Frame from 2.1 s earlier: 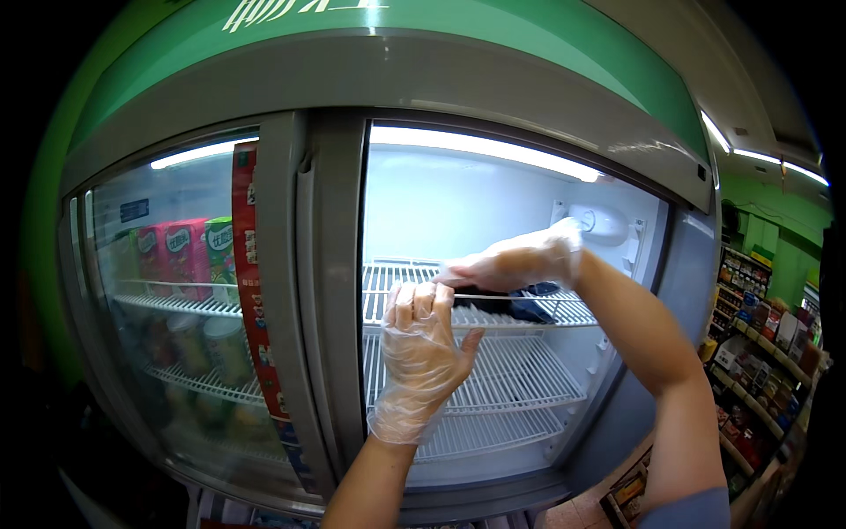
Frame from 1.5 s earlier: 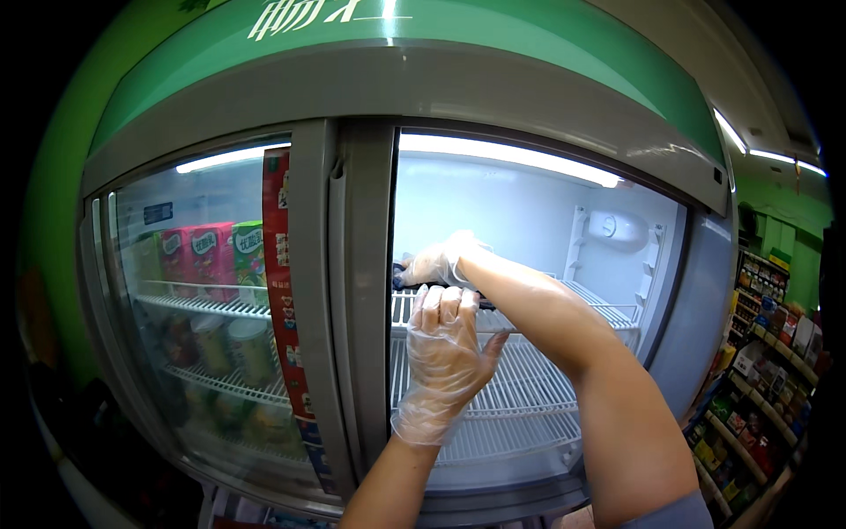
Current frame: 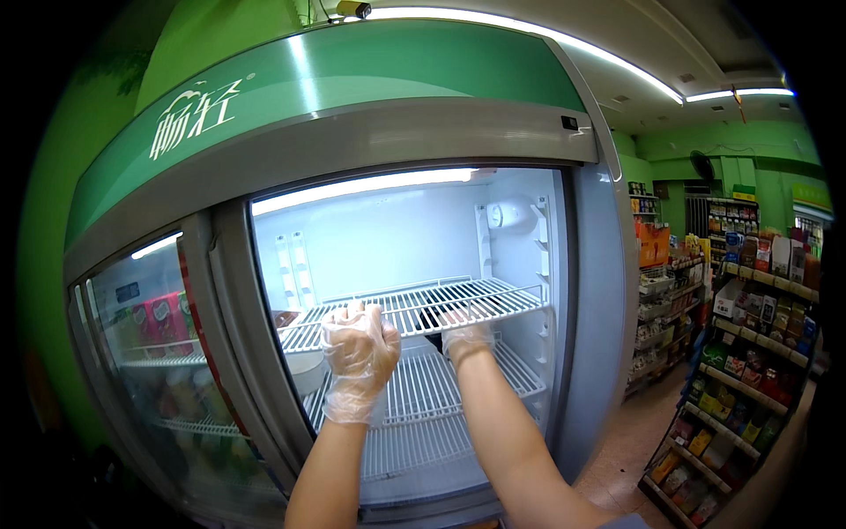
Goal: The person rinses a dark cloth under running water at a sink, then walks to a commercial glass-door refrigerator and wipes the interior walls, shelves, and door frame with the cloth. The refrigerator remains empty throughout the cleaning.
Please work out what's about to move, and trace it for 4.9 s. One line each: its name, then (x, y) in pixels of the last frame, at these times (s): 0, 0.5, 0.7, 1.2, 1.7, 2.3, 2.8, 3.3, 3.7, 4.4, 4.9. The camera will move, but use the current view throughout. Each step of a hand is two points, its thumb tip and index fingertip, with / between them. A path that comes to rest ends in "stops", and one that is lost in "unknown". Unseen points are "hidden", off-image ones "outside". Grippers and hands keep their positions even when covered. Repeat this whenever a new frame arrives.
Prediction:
dark blue cloth: (435, 324) (401, 323) (474, 307) (536, 316) (361, 343) (535, 310) (449, 361) (566, 276) (498, 212) (494, 206) (503, 212)
left hand: (383, 324)/(378, 320) (377, 324)/(372, 322) (385, 320)/(378, 317) (378, 318)/(370, 297) (338, 302)/(336, 275) (350, 336)/(327, 302) (361, 333)/(335, 306) (365, 334)/(339, 306) (370, 337)/(345, 309) (366, 347)/(342, 319) (363, 345)/(342, 317)
right hand: (478, 290)/(464, 278) (410, 312)/(404, 300) (485, 298)/(475, 288) (537, 315)/(518, 306) (318, 356)/(308, 327) (531, 301)/(539, 275) (454, 327)/(453, 312) (574, 237)/(565, 222) (503, 217)/(502, 215) (477, 216)/(484, 213) (512, 222)/(517, 216)

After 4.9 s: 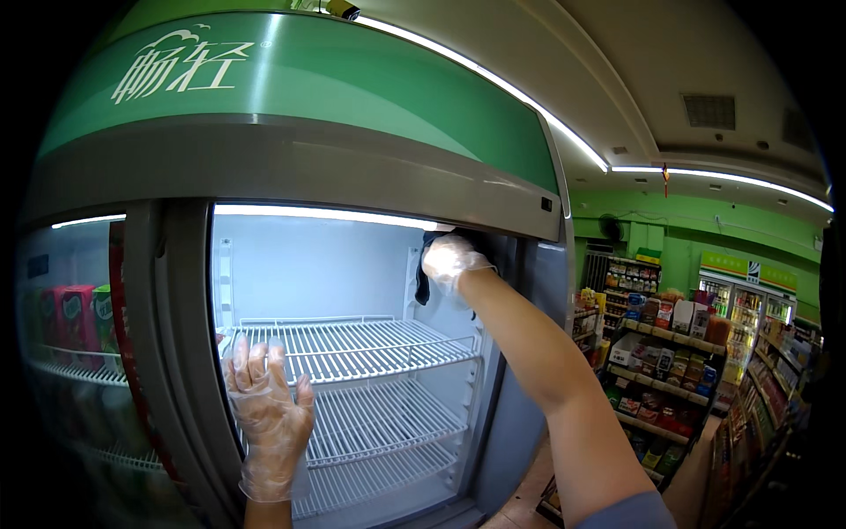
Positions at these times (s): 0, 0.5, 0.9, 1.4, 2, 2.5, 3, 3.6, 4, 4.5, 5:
dark blue cloth: (436, 258) (497, 270) (470, 264) (439, 251) (420, 263) (415, 282) (430, 302) (464, 274) (448, 323) (396, 295) (411, 335)
left hand: (295, 382)/(274, 350) (306, 380)/(281, 346) (306, 381)/(280, 347) (302, 383)/(278, 351) (302, 382)/(278, 351) (303, 382)/(278, 350) (305, 380)/(279, 347) (307, 379)/(282, 345) (312, 379)/(285, 344) (304, 380)/(279, 346) (302, 381)/(278, 347)
right hand: (445, 269)/(448, 264) (496, 290)/(500, 278) (439, 281)/(462, 268) (412, 282)/(415, 273) (418, 300)/(420, 293) (425, 308)/(428, 302) (449, 321)/(446, 321) (472, 292)/(466, 276) (457, 325)/(456, 321) (403, 262)/(406, 249) (387, 331)/(402, 324)

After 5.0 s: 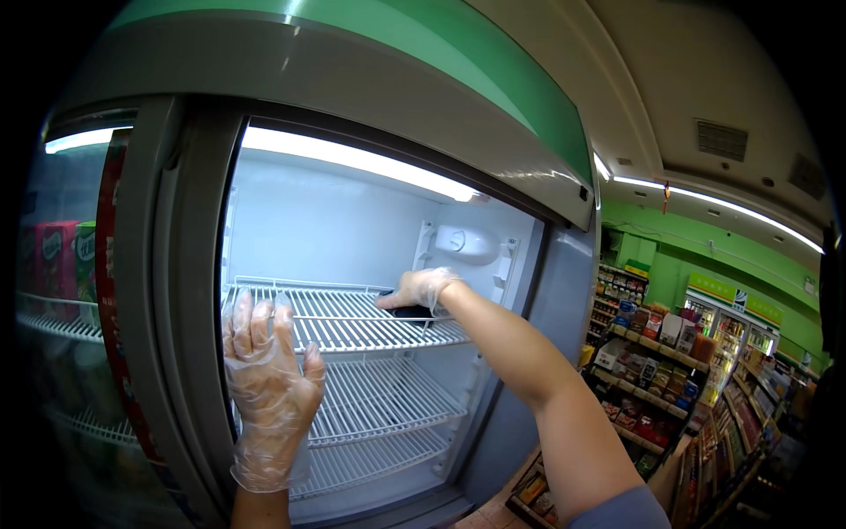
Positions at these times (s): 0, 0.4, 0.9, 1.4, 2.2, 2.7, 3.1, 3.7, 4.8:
dark blue cloth: (412, 312) (429, 215) (430, 250) (440, 301) (418, 218) (435, 216) (468, 227) (406, 288) (472, 416)
left hand: (302, 350)/(280, 310) (306, 350)/(285, 308) (303, 350)/(280, 310) (303, 349)/(278, 308) (304, 350)/(281, 310) (303, 350)/(281, 310) (308, 349)/(285, 309) (305, 350)/(281, 310) (284, 342)/(265, 299)
right hand: (389, 305)/(403, 300) (422, 238)/(418, 229) (426, 280)/(429, 269) (462, 289)/(462, 288) (419, 230)/(432, 219) (452, 239)/(457, 234) (481, 250)/(485, 242) (414, 294)/(415, 281) (498, 391)/(469, 373)

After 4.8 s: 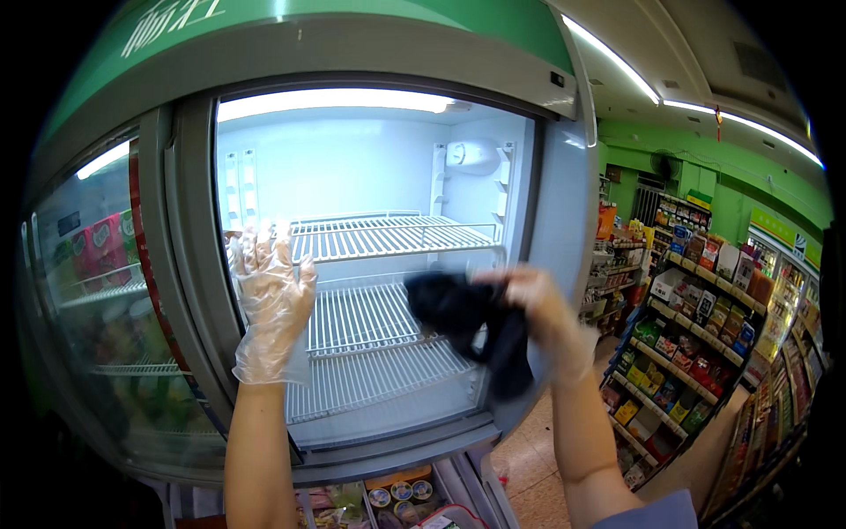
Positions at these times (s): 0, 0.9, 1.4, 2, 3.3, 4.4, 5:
dark blue cloth: (473, 324) (463, 441) (442, 462) (429, 466) (443, 491) (447, 437) (279, 309)
left hand: (295, 263)/(276, 230) (375, 444)/(383, 425) (356, 448)/(388, 447) (386, 451)/(396, 412) (458, 459)/(457, 450) (444, 446)/(452, 431) (338, 360)/(322, 351)
right hand: (498, 297)/(470, 279) (498, 388)/(485, 375) (519, 419)/(506, 387) (509, 465)/(491, 454) (471, 485)/(449, 448) (462, 437)/(454, 412) (313, 310)/(286, 304)

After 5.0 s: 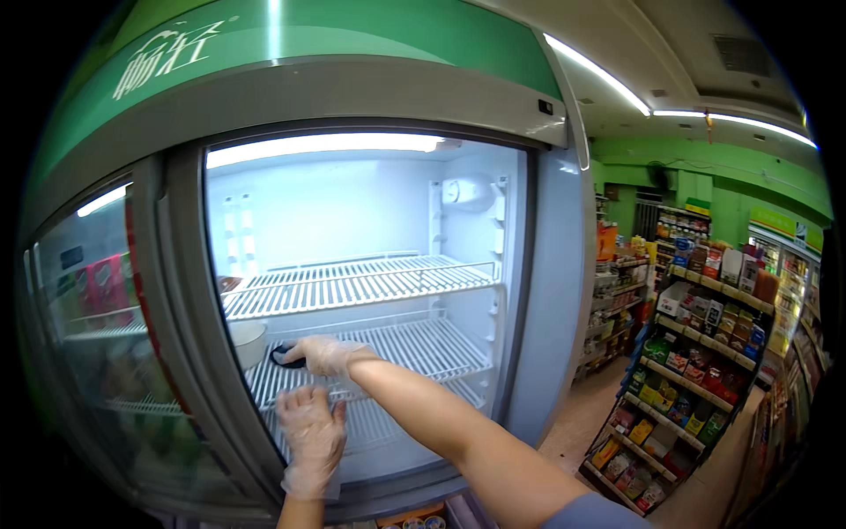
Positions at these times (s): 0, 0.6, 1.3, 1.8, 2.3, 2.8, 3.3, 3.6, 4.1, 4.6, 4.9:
dark blue cloth: (284, 356) (344, 301) (432, 227) (420, 209) (426, 222) (372, 216) (415, 233) (324, 235) (345, 201) (311, 192) (281, 250)
right hand: (317, 356)/(291, 350) (437, 345)/(429, 340) (464, 230)/(444, 229) (427, 221)/(425, 211) (434, 233)/(429, 224) (396, 215)/(362, 207) (421, 236)/(406, 239) (324, 244)/(312, 245) (366, 207)/(337, 201) (326, 204)/(304, 182) (300, 254)/(274, 260)

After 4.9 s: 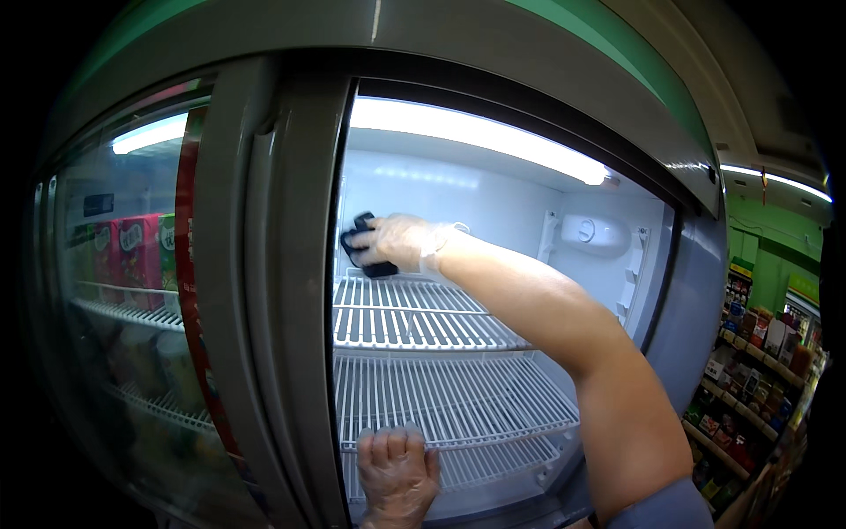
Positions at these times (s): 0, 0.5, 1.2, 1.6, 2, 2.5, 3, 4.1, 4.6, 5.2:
dark blue cloth: (369, 246) (505, 275) (487, 283) (561, 297) (508, 430) (457, 374) (437, 353) (475, 318) (372, 343) (499, 344)
left hand: (431, 454)/(418, 438) (428, 452)/(414, 436) (424, 451)/(411, 438) (427, 445)/(414, 434) (461, 430)/(430, 397) (449, 362)/(441, 346) (444, 411)/(427, 412) (433, 416)/(424, 427) (423, 418)/(416, 429) (423, 417)/(420, 429)
right hand: (392, 256)/(357, 256) (515, 270)/(495, 274) (521, 280)/(487, 281) (583, 284)/(562, 273) (523, 411)/(503, 407) (489, 360)/(497, 346) (440, 329)/(431, 326) (483, 331)/(471, 319) (402, 350)/(380, 343) (499, 332)/(500, 326)

